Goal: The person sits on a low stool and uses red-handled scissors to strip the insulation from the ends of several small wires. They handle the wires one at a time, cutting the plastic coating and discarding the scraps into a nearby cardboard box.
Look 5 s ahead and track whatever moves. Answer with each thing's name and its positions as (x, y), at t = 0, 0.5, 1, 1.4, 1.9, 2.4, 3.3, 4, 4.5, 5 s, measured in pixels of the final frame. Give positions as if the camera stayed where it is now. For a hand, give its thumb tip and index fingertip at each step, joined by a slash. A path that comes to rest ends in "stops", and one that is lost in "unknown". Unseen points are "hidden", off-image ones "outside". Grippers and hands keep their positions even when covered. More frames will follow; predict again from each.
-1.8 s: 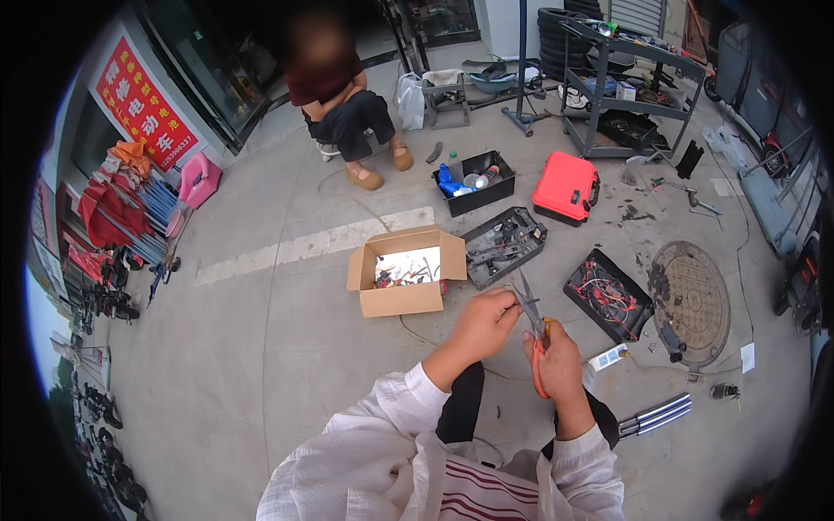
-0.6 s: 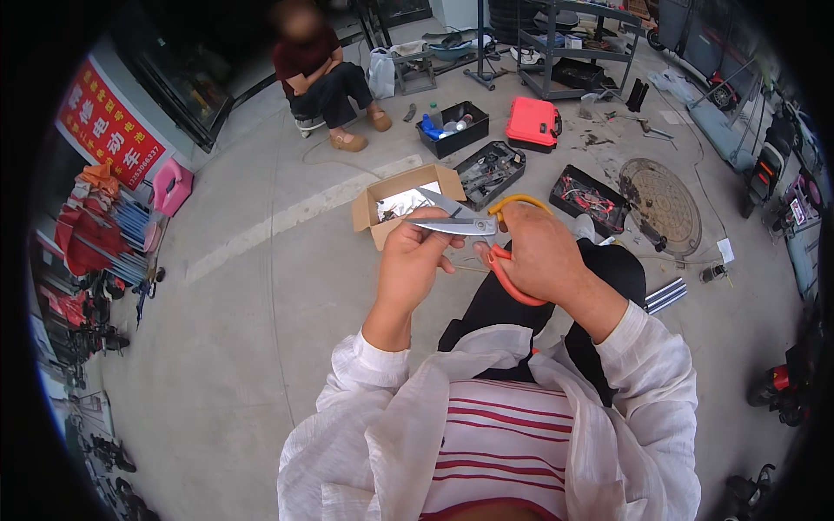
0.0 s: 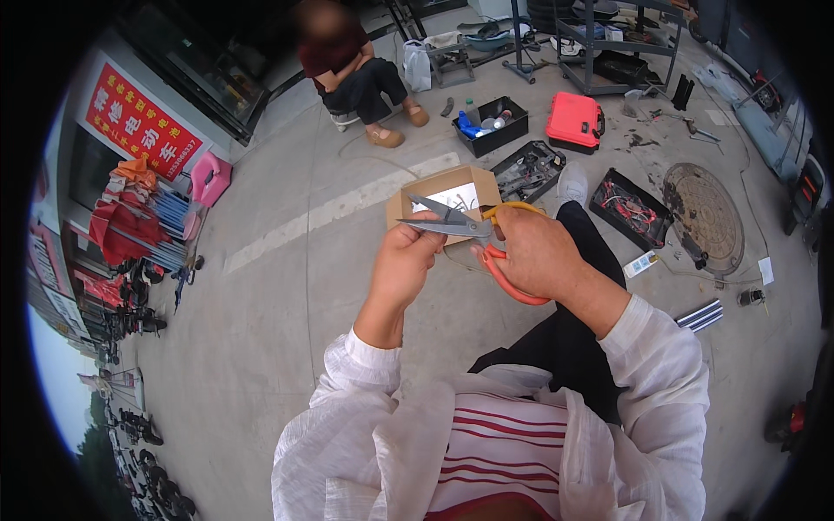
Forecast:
scissors with red and yellow handles: (482, 229) (518, 216) (534, 213) (536, 217) (529, 221) (526, 230) stops
short black wire: (442, 221) (489, 206) (505, 205) (515, 205) (503, 211) stops
left hand: (440, 225)/(445, 225) (487, 214)/(495, 214) (508, 207)/(513, 204) (509, 209)/(513, 207) (502, 214)/(505, 214) (517, 224)/(500, 229) (518, 222)/(491, 239) (516, 222)/(502, 227) (518, 221)/(496, 236) (516, 217)/(499, 235)
right hand: (479, 253)/(507, 233) (516, 236)/(534, 221) (531, 231)/(546, 222) (537, 233)/(554, 224) (528, 236)/(547, 227) (522, 244)/(534, 236) (516, 243)/(528, 249) (518, 242)/(531, 235) (517, 245)/(528, 248) (515, 242)/(523, 251)

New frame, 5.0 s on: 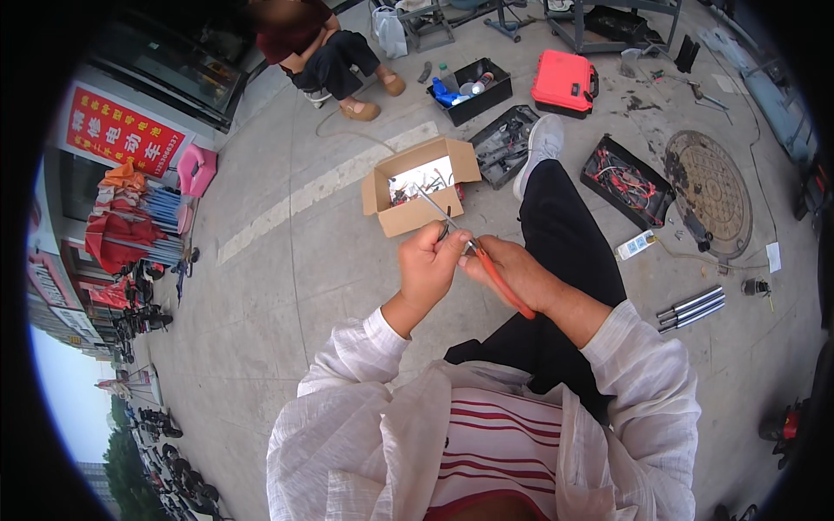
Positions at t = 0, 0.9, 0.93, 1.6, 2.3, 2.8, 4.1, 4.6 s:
scissors with red and yellow handles: (472, 244) (498, 220) (499, 220) (502, 222) (505, 214) (491, 231) (481, 246) (486, 230)
short black wire: (446, 228) (475, 257) (475, 257) (483, 241) (480, 242) (447, 214) (445, 227) (444, 242)
left hand: (464, 229)/(445, 250) (473, 258)/(481, 257) (474, 260)/(483, 258) (483, 249)/(494, 250) (482, 247)/(493, 250) (441, 214)/(455, 219) (462, 229)/(454, 238) (464, 233)/(444, 254)
right hand: (459, 263)/(476, 265) (476, 248)/(478, 243) (475, 252)/(477, 247) (486, 241)/(493, 237) (486, 239)/(498, 240) (478, 258)/(506, 229) (468, 269)/(497, 263) (470, 253)/(499, 254)

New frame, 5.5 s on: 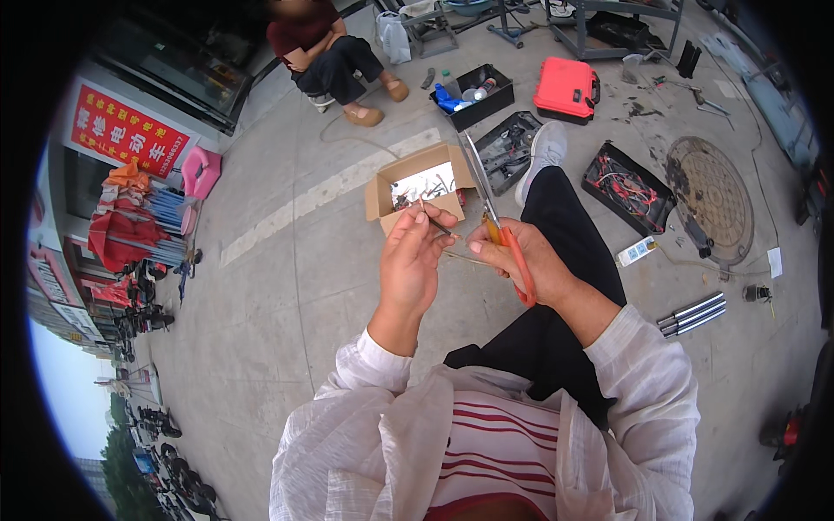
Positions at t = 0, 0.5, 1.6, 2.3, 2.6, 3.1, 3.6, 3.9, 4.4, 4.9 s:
scissors with red and yellow handles: (493, 219) (508, 208) (498, 227) (493, 234) (506, 215) (491, 226) (511, 209) stops
short black wire: (438, 224) (458, 227) (463, 237) (456, 241) (465, 231) (462, 242) (466, 225) (462, 224) (464, 218) (483, 245)
left hand: (418, 215)/(434, 212) (438, 219)/(451, 213) (439, 222)/(446, 229) (423, 219)/(441, 225) (455, 234)/(467, 229) (444, 227)/(457, 231) (435, 206)/(450, 210) (437, 207)/(453, 209) (466, 230)/(476, 225) (484, 250)/(486, 257)
right hand: (472, 243)/(474, 252) (486, 228)/(483, 249) (479, 253)/(484, 253) (476, 257)/(481, 258) (485, 247)/(485, 250) (474, 260)/(481, 263) (487, 237)/(491, 254) (484, 245)/(489, 254) (479, 245)/(486, 247) (485, 237)/(493, 242)

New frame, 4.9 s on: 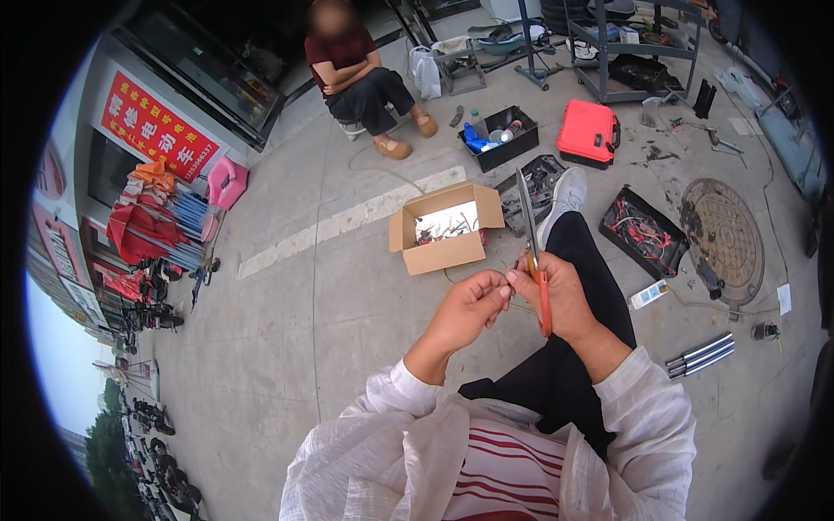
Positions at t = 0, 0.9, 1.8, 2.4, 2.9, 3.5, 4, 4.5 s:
scissors with red and yellow handles: (534, 253) (545, 243) (549, 246) (556, 251) (550, 255) (516, 256) (504, 242) (499, 268)
short black wire: (507, 283) (511, 279) (513, 279) (519, 282) (519, 285) (495, 292) (485, 287) (479, 314)
left hand: (507, 287)/(508, 294) (503, 289)/(509, 295) (502, 289)/(509, 296) (508, 295)/(511, 296) (512, 295)/(523, 291) (493, 299)/(504, 299) (478, 293)/(484, 291) (475, 318)/(481, 315)
right hand: (510, 275)/(516, 280) (520, 263)/(527, 273) (524, 262)/(530, 274) (534, 267)/(541, 284) (527, 277)/(534, 285) (496, 281)/(507, 285) (489, 270)/(498, 283) (483, 301)/(496, 312)

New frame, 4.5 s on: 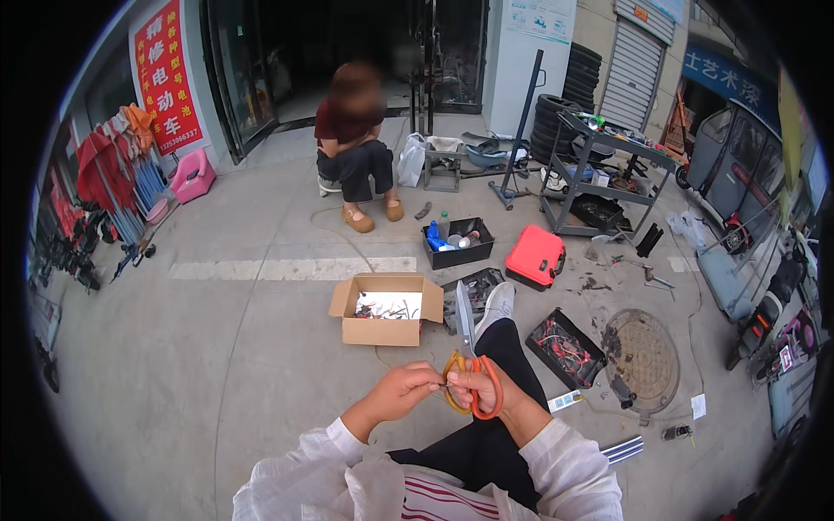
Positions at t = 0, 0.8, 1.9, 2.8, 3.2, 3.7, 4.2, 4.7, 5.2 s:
scissors with red and yellow handles: (469, 349) (449, 361) (446, 347) (445, 352) stops
short black wire: (443, 383) (426, 347) (424, 333) (424, 340) (423, 345) (426, 339) stops
left hand: (438, 386)/(442, 385) (420, 351)/(424, 355) (425, 338)/(426, 333) (421, 342)/(425, 342) (415, 347)/(422, 346) (421, 345)/(424, 345) (422, 342)/(426, 343) stops
right hand: (451, 373)/(458, 384) (431, 387)/(465, 367) (427, 370)/(461, 352) (427, 379)/(462, 359) stops

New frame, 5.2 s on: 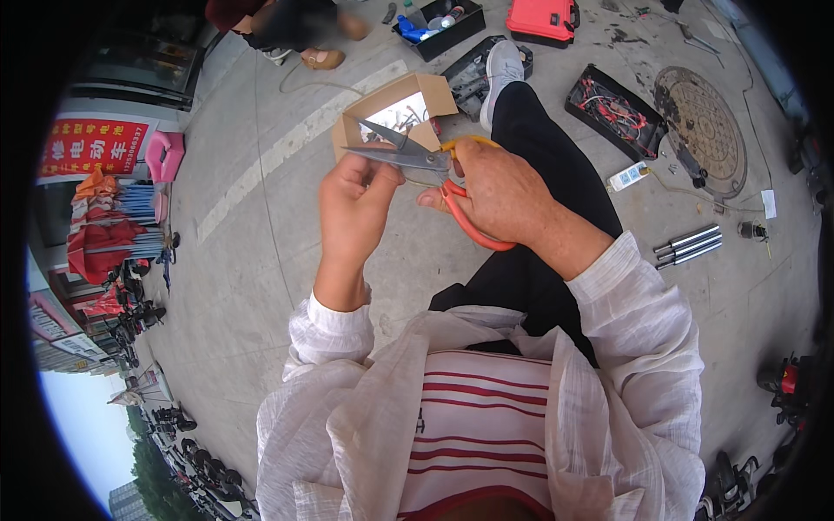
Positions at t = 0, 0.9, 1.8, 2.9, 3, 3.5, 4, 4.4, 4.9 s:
short black wire: (397, 148) (399, 162) (408, 159) (400, 166) (399, 154) (403, 164) (405, 162) (406, 160) (411, 154)
left hand: (395, 161)/(397, 151) (391, 168)/(407, 166) (407, 166)/(420, 177) (425, 165)/(407, 182) (428, 158)/(402, 180) (432, 169)/(416, 170) (433, 169)/(426, 171) (435, 165)/(427, 171) (440, 156)/(425, 173)
right hand: (422, 207)/(472, 166) (431, 212)/(458, 173) (431, 207)/(476, 169) (425, 203)/(461, 175) (425, 197)/(458, 177) (433, 203)/(466, 175) (433, 207)/(462, 181) (430, 202)/(463, 182) (432, 193)/(455, 177)

